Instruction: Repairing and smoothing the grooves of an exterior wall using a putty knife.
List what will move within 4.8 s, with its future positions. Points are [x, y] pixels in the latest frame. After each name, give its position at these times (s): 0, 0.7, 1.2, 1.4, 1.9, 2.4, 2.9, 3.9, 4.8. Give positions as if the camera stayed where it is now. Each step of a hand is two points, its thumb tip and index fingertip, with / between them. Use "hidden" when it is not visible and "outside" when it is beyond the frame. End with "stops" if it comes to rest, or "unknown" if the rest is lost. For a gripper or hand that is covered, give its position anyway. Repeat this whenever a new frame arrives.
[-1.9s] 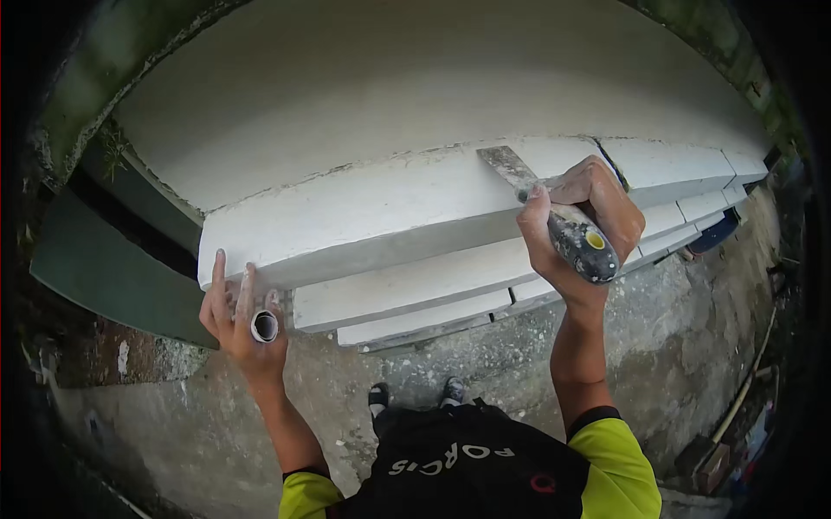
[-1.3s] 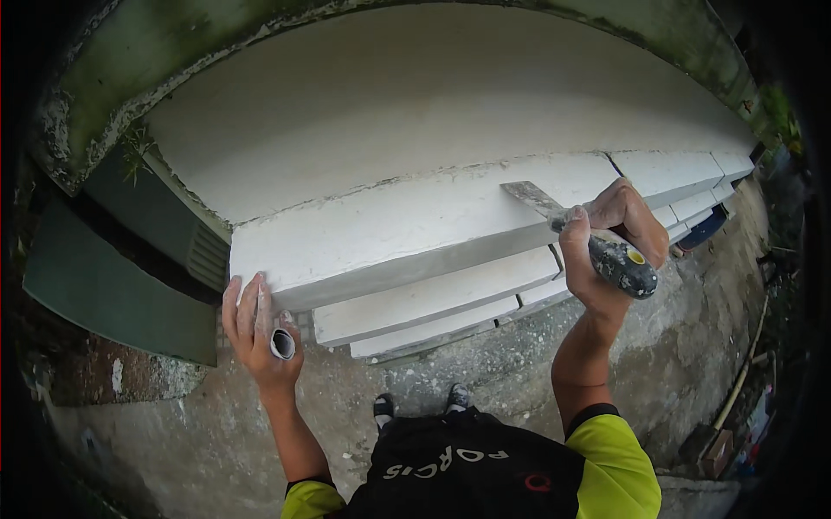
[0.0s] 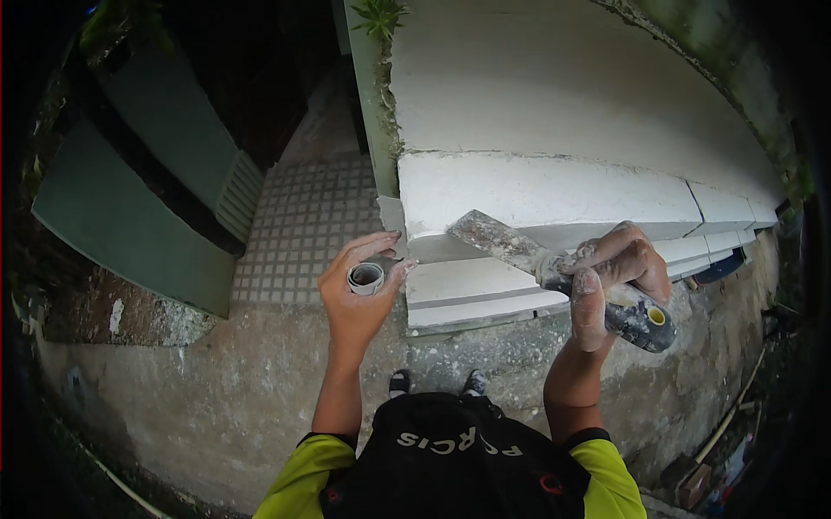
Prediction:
putty knife with black handle: [552, 270] [482, 305] [589, 303] [559, 299] [609, 261] [607, 262] [478, 294] [442, 288] [572, 268]
rolled grey sandpaper: [367, 275] [305, 290] [369, 247] [378, 240] [339, 242] [325, 246] [369, 246] [400, 238] [371, 245]
left hand: [406, 265]/[391, 242] [333, 270]/[327, 252] [408, 244]/[415, 188] [412, 240]/[426, 197] [361, 242]/[365, 197] [348, 241]/[343, 209] [396, 248]/[400, 210] [432, 251]/[458, 218] [396, 245]/[406, 206]
right hand: [573, 269]/[595, 287] [498, 335]/[496, 312] [591, 335]/[581, 322] [548, 317]/[565, 304] [611, 261]/[623, 252] [609, 262]/[619, 254] [476, 299]/[508, 276] [426, 289]/[465, 279] [576, 267]/[592, 261]

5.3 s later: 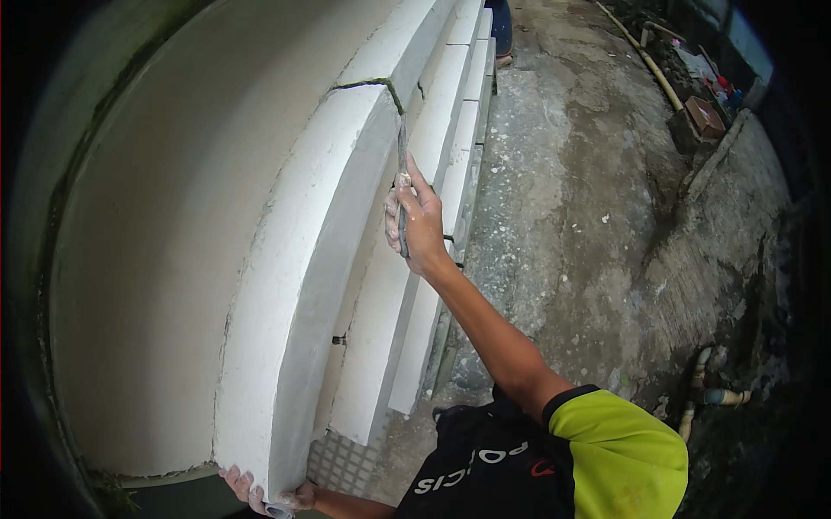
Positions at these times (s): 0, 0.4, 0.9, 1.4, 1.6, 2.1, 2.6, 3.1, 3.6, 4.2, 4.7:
putty knife with black handle: [403, 183] [391, 249] [417, 146] [431, 111] [423, 137] [430, 108] [438, 79] [434, 100] [434, 93] [436, 93] [439, 82]
rolled grey sandpaper: [278, 509] [277, 511] [330, 430] [417, 286] [415, 227] [406, 118] [399, 117] [396, 124] [393, 131] [397, 126] [396, 125]
left hand: [279, 494]/[249, 485] [275, 497]/[246, 485] [323, 460]/[289, 456] [449, 308]/[432, 283] [432, 217]/[417, 203] [395, 112]/[369, 88] [383, 112]/[358, 96] unknown
right hand: [399, 188]/[405, 162] [388, 251]/[383, 222] [415, 143]/[415, 128] [427, 108]/[430, 95] [422, 132]/[423, 117] [427, 109]/[425, 100] [435, 80]/[432, 76] [431, 98]/[426, 89] [430, 90]/[426, 82] [432, 88]/[427, 84] [435, 76]/[431, 71]

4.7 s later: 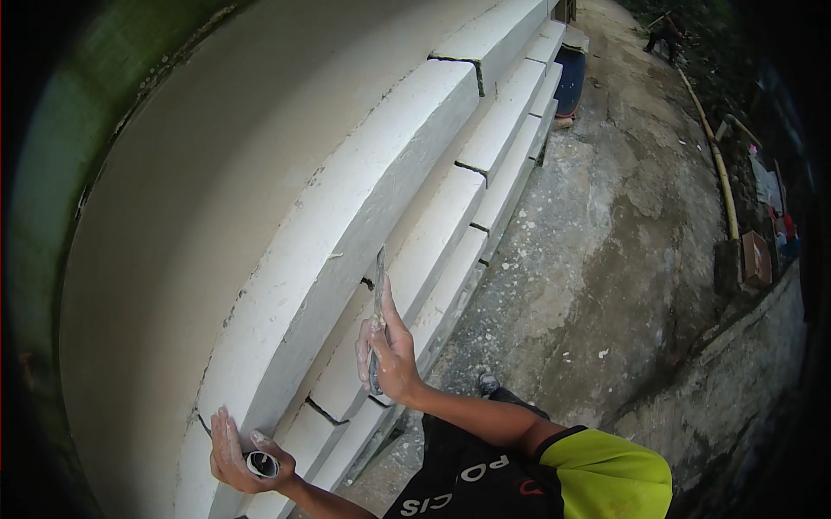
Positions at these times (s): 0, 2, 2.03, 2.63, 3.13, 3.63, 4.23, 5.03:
putty knife with black handle: [378, 320] [482, 150] [483, 150] [460, 264] [386, 294] [376, 313] [381, 305] [312, 454]
rolled grey sandpaper: [261, 463] [265, 458] [266, 458] [273, 457] [282, 460] [288, 455] [288, 454] [262, 511]
left hand: [249, 434]/[223, 418] [254, 432]/[231, 417] [254, 432]/[231, 417] [254, 429]/[238, 415] [266, 432]/[246, 415] [281, 437]/[250, 408] [291, 444]/[253, 405] [248, 487]/[226, 469]
right hand: [369, 320]/[383, 277] [479, 146]/[486, 125] [479, 147]/[486, 126] [453, 290]/[460, 236] [385, 333]/[377, 289] [373, 332]/[374, 283] [372, 341]/[384, 287] [342, 477]/[311, 463]

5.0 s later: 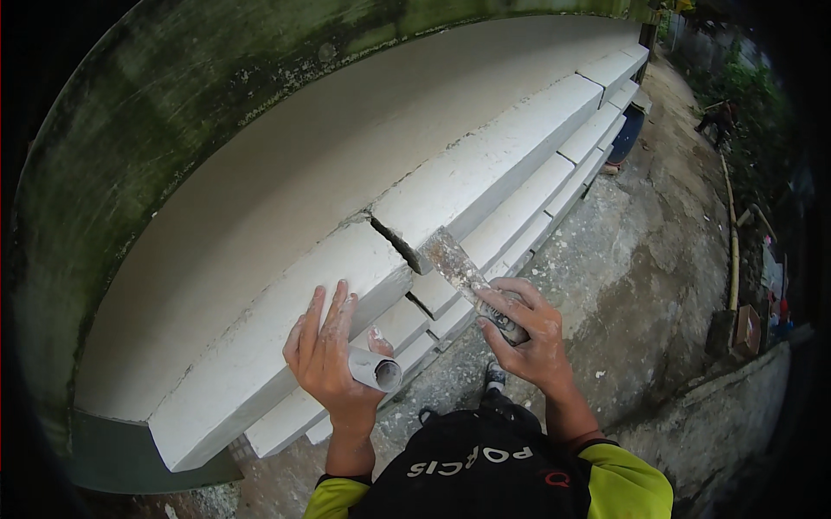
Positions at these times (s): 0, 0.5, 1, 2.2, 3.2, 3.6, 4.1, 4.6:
putty knife with black handle: [475, 288] [486, 288] [489, 281] [459, 326] [482, 235] [548, 182] [551, 183] [567, 154]
rolled grey sandpaper: [373, 370] [368, 376] [369, 374] [364, 375] [364, 374] [357, 374] [345, 379] [342, 379]
left hand: [367, 332]/[351, 302] [365, 337]/[348, 308] [358, 335]/[348, 306] [362, 331]/[346, 311] [355, 337]/[345, 313] [350, 335]/[337, 315] [343, 338]/[314, 321] [339, 344]/[308, 328]
right hand: [485, 326]/[481, 291] [498, 326]/[502, 282] [514, 328]/[513, 287] [399, 389]/[431, 379] [436, 257]/[468, 244] [510, 189]/[531, 199] [526, 194]/[536, 197] [548, 144]/[566, 151]

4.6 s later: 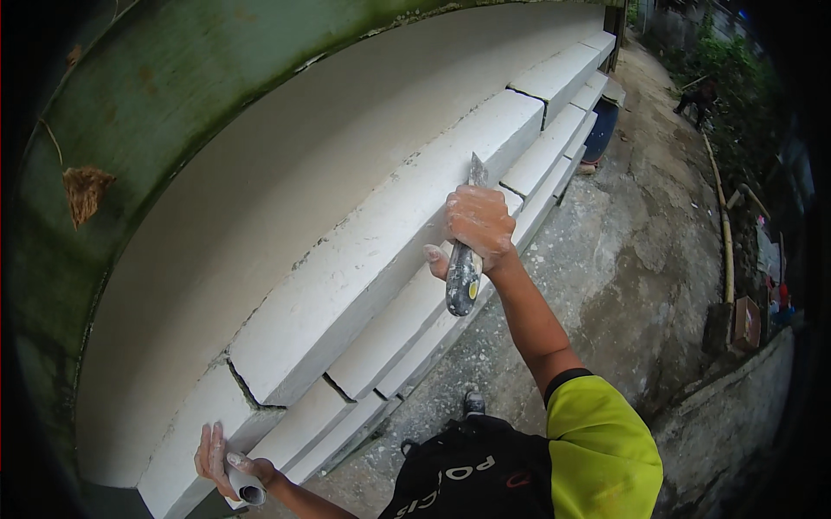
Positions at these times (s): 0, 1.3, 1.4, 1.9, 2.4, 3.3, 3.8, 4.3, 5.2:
putty knife with black handle: [470, 230] [521, 264] [498, 293] [393, 412] [373, 448] [413, 389] [418, 347] [437, 296] [467, 236]
rolled grey sandpaper: [244, 483] [246, 483] [247, 483] [260, 483] [277, 481] [269, 479] [269, 481] [262, 482] [243, 482]
left hand: [234, 459]/[216, 440] [239, 455]/[226, 442] [241, 455]/[227, 442] [255, 454]/[244, 437] [264, 452]/[256, 435] [261, 453]/[255, 440] [257, 453]/[253, 441] [255, 456]/[247, 441] [231, 462]/[221, 446]
right hand: [440, 222]/[470, 224] [546, 259]/[536, 257] [519, 287]/[515, 281] [388, 412]/[391, 400] [366, 448]/[376, 443] [435, 405]/[431, 381] [465, 367]/[456, 356] [431, 311]/[446, 281] [464, 233]/[473, 214]

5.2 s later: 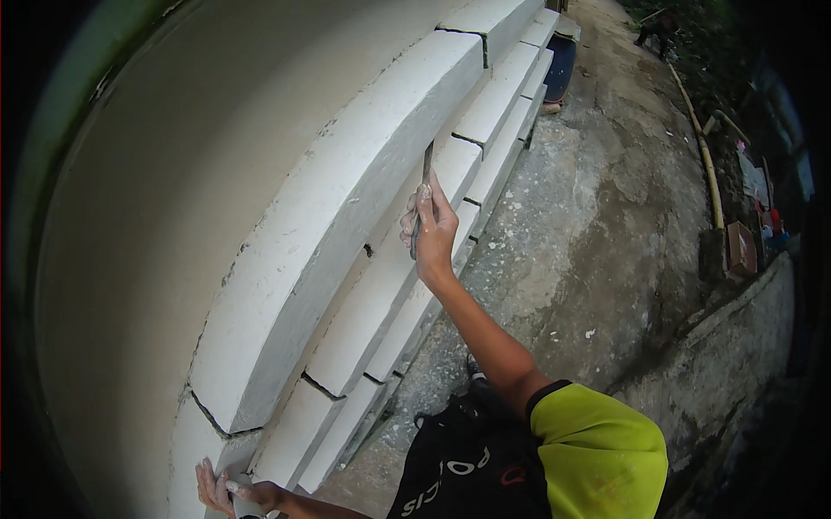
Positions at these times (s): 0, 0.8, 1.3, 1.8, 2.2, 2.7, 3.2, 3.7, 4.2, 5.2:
putty knife with black handle: [422, 199] [471, 135] [385, 312] [358, 374] [381, 389] [264, 325] [282, 314] [310, 343] [256, 327] [285, 320]
rolled grey sandpaper: [247, 506] [238, 503] [244, 506] [262, 507] [292, 484] [313, 403] [316, 405] [305, 470] [256, 509] [265, 501]
left hand: [229, 489]/[218, 474] [223, 488]/[209, 477] [232, 492]/[221, 481] [252, 483]/[249, 475] [273, 452]/[248, 438] [290, 393]/[253, 367] [289, 396]/[257, 365] [284, 439]/[254, 422] [234, 484]/[211, 473] [240, 479]/[222, 466]
right hand: [417, 195]/[425, 173] [462, 129]/[467, 112] [374, 326]/[376, 293] [354, 391]/[353, 350] [380, 406]/[374, 366] [289, 341]/[270, 308] [289, 334]/[288, 300] [363, 378]/[309, 339] [284, 344]/[272, 309] [319, 342]/[295, 312]

